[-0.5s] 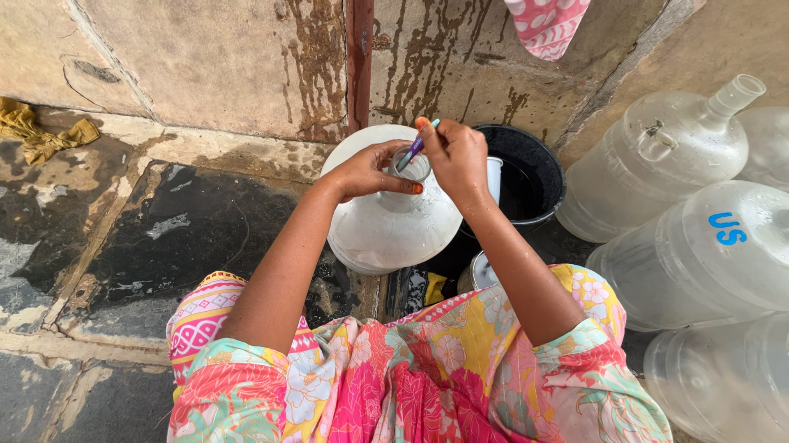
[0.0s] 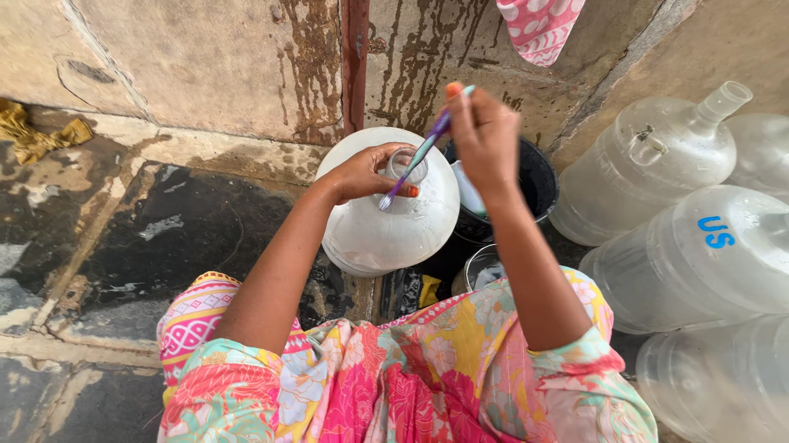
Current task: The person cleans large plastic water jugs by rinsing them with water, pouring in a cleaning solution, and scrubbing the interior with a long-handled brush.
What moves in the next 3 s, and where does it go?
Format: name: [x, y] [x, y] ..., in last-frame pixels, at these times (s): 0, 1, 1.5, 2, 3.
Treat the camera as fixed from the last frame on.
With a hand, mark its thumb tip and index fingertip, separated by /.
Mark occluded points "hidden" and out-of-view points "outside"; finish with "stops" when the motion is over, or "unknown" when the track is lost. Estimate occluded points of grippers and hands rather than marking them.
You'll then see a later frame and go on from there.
purple and teal toothbrush: [425, 146] [412, 160] [402, 157] [394, 150] [427, 147]
large translucent plastic water jug: [387, 206] [393, 205] [389, 207] [392, 206] [409, 208]
left hand: [412, 198]/[417, 154] [412, 200]/[412, 159] [421, 184]/[416, 159] [414, 150]/[414, 150] [431, 197]/[413, 147]
right hand: [465, 84]/[455, 109] [419, 141]/[414, 141] [412, 145]/[411, 144] [453, 148]/[461, 124] [424, 131]/[431, 138]

